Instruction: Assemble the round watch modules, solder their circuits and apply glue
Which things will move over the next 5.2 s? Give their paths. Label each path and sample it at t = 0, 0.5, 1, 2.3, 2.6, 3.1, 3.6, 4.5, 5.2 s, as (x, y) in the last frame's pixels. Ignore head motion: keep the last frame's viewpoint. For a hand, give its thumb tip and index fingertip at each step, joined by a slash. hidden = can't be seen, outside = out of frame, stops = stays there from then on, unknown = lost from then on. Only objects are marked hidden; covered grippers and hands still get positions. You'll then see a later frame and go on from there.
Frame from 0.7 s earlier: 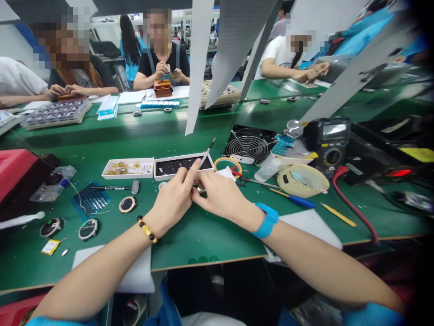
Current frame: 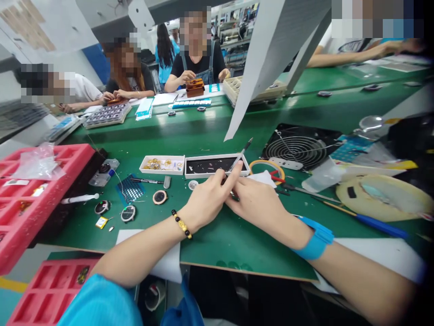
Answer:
round smartwatch module with display and circuit board: (233, 195) (238, 193) (236, 195) (231, 183) (231, 182) (230, 176) (236, 177) (240, 183) (241, 184)
left hand: (218, 187)/(240, 163) (221, 186)/(240, 164) (220, 186)/(241, 165) (229, 187)/(236, 180) (236, 189)/(238, 183) (237, 185)/(229, 168) (238, 186)/(231, 158) (242, 192)/(244, 169) (241, 194)/(243, 171)
right hand: (226, 189)/(225, 186) (232, 190)/(233, 191) (231, 188)/(228, 185) (241, 188)/(243, 187) (241, 186)/(243, 187) (244, 185)/(242, 187) (266, 169)/(252, 158) (247, 180)/(231, 175) (247, 180)/(233, 177)

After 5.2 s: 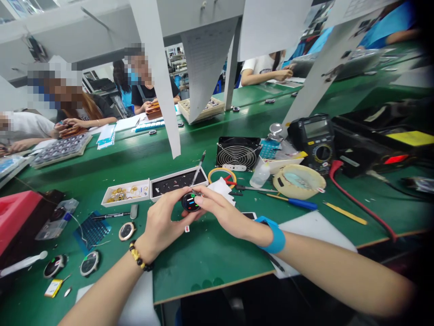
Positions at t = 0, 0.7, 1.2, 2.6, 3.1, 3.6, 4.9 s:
round smartwatch module with display and circuit board: (191, 201) (192, 201) (191, 201) hidden hidden (201, 228) (188, 208)
right hand: (193, 198)/(185, 196) (193, 195)/(185, 195) (186, 201)/(183, 196) (212, 177)/(185, 199) (209, 181)/(184, 203) (210, 182)/(183, 194) (202, 185)/(183, 193)

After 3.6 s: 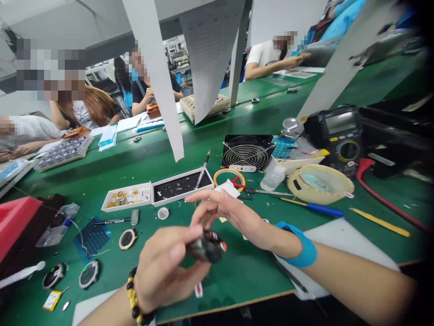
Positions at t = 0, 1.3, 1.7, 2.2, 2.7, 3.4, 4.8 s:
round smartwatch module with display and circuit board: (207, 246) (192, 218) (192, 215) (192, 211) (192, 207) (186, 202) (185, 197)
right hand: (216, 190)/(186, 202) (207, 192)/(185, 200) unknown

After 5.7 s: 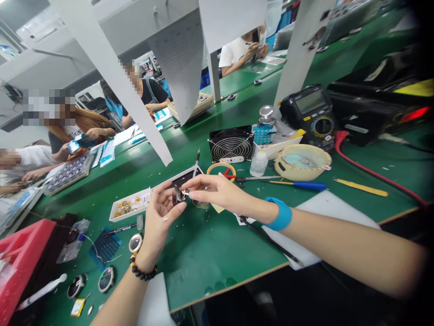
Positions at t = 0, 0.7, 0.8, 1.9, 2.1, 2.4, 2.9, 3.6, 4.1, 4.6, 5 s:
round smartwatch module with display and circuit board: (180, 195) (179, 198) (178, 198) (185, 221) (191, 261) (197, 270) (192, 269) (183, 265) stops
black tweezers: (273, 242) (273, 242) (273, 242) (273, 242) (273, 242) (273, 242) (273, 242) (260, 233) (253, 228) (262, 228) (254, 259)
left hand: (184, 203)/(171, 183) (184, 206)/(171, 189) (184, 206)/(172, 189) (195, 233)/(188, 210) (199, 265)/(188, 242) (205, 277)/(192, 254) (191, 279)/(191, 254) (206, 295)/(195, 276) (200, 284)/(196, 285) (194, 297)/(196, 291) (194, 299)/(195, 288)
right hand: (189, 194)/(182, 189) (189, 194)/(191, 191) (190, 193)/(192, 192) (201, 228)/(201, 223) (215, 253)/(209, 255) (216, 263)/(207, 260) (211, 257)/(208, 258) (231, 242)/(222, 237) (247, 229)/(256, 228) (245, 226)/(239, 206) (230, 248)/(221, 251)

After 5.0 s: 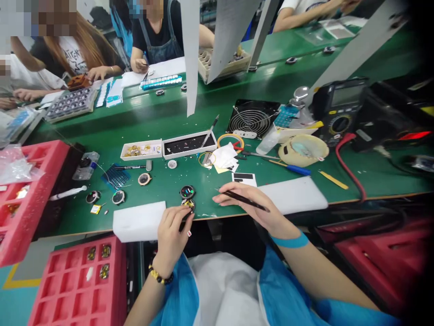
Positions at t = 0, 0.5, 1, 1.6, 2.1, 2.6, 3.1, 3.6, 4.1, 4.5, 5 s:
black tweezers: (244, 200) (222, 205) (218, 209) (215, 212) (215, 211) (215, 205) (223, 207) (222, 210) (220, 203) (216, 203) (222, 207)
right hand: (231, 190)/(220, 192) (210, 207)/(200, 197) (203, 211)/(197, 207) (201, 213)/(195, 212) (201, 211)/(195, 211) (200, 205)/(195, 207) (205, 209)/(201, 208) (205, 210)/(200, 210) (203, 207)/(200, 208) (200, 205)/(196, 206) (206, 210)/(200, 208)

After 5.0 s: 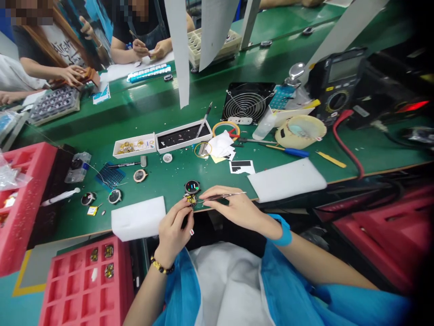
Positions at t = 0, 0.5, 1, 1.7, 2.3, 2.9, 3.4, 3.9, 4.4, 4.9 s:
black tweezers: (221, 197) (219, 202) (219, 204) (216, 201) (236, 175) (229, 174) stops
dark-handled soldering iron: hidden hidden hidden hidden hidden outside outside (374, 155) (242, 213) (236, 213)
right hand: (205, 201)/(199, 199) (204, 203)/(199, 204) (204, 205)/(198, 204) (203, 202)/(196, 203) (228, 176)/(221, 165) outside unknown

